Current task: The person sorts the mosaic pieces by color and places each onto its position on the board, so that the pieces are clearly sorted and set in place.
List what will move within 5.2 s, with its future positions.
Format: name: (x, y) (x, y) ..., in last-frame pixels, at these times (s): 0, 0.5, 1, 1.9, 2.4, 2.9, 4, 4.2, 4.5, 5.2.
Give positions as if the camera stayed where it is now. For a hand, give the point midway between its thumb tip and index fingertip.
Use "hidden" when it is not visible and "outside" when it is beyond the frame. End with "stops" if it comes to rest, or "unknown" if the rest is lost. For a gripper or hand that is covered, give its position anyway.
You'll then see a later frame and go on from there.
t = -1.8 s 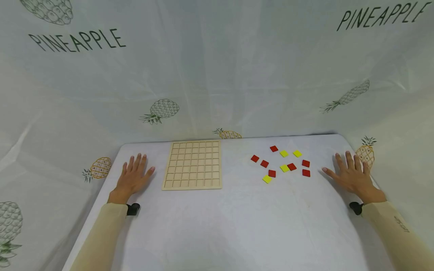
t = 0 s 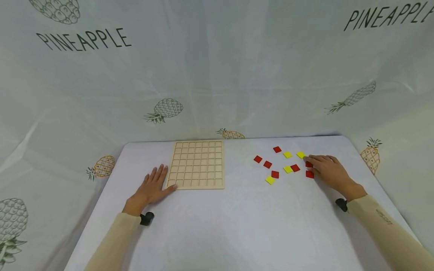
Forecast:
red square mosaic tile: (309, 164) (309, 164) (308, 166) (296, 160) (269, 159) (235, 162) (184, 161) (179, 160) (174, 161) (173, 162)
right hand: (313, 166) (313, 168) (313, 169) (302, 163) (273, 160) (237, 164) (183, 162) (178, 162) (173, 162) (172, 163)

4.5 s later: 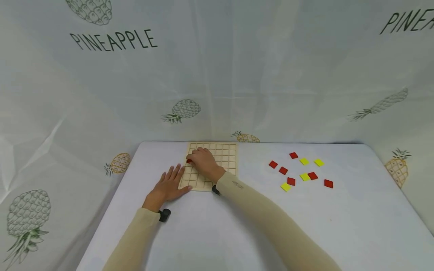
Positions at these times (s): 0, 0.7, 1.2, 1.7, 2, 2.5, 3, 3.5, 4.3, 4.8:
right hand: (188, 162) (186, 163) (191, 166) (216, 170) (238, 173) (280, 181) (315, 186) (329, 187) stops

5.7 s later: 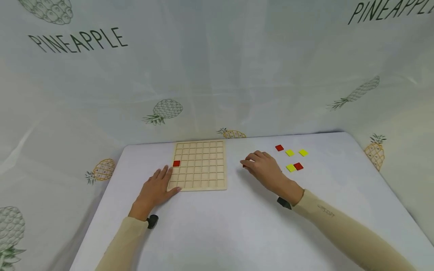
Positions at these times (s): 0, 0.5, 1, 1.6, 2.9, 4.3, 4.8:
red square mosaic tile: (244, 166) (207, 163) (190, 161) (181, 162) stops
right hand: (246, 167) (206, 165) (188, 164) (180, 165) (187, 167) (278, 174) (280, 177)

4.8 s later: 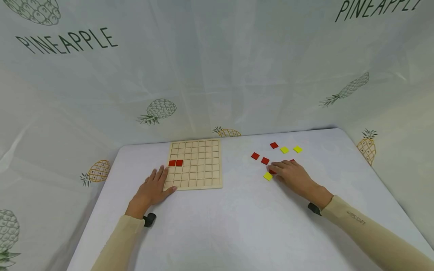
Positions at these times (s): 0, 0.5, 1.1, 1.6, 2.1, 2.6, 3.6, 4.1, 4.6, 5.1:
red square mosaic tile: (272, 172) (272, 173) (272, 173) (266, 166) (245, 163) (222, 161) (190, 159) (185, 161) stops
right hand: (276, 174) (275, 176) (277, 175) (271, 169) (248, 165) (224, 162) (188, 162) (184, 163) (184, 164) (190, 168)

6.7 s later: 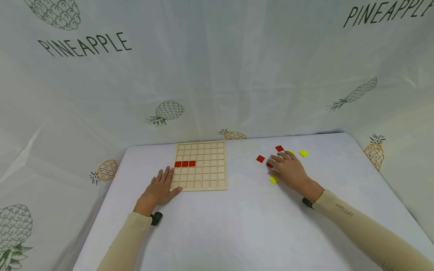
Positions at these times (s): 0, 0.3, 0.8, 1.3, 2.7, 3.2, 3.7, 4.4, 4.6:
red square mosaic tile: (269, 165) (269, 165) (269, 164) (267, 166) (228, 161) (210, 162) (199, 161) stops
right hand: (273, 168) (275, 167) (272, 167) (271, 168) (230, 163) (209, 163) (198, 164) stops

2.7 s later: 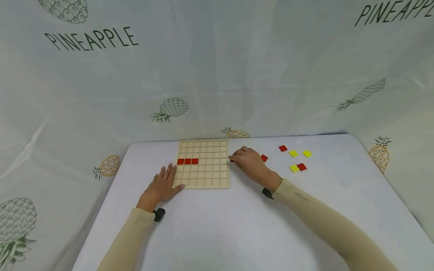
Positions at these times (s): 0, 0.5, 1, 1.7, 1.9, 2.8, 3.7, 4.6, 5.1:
red square mosaic tile: (232, 160) (214, 160) (202, 159) stops
red square mosaic tile: (264, 158) (264, 158) (264, 158) (264, 158) (264, 158) (264, 158) (263, 159) (262, 161) (251, 161)
right hand: (233, 162) (213, 161) (201, 162) (199, 162) (200, 163) (235, 163) (265, 162) (264, 164) (253, 163)

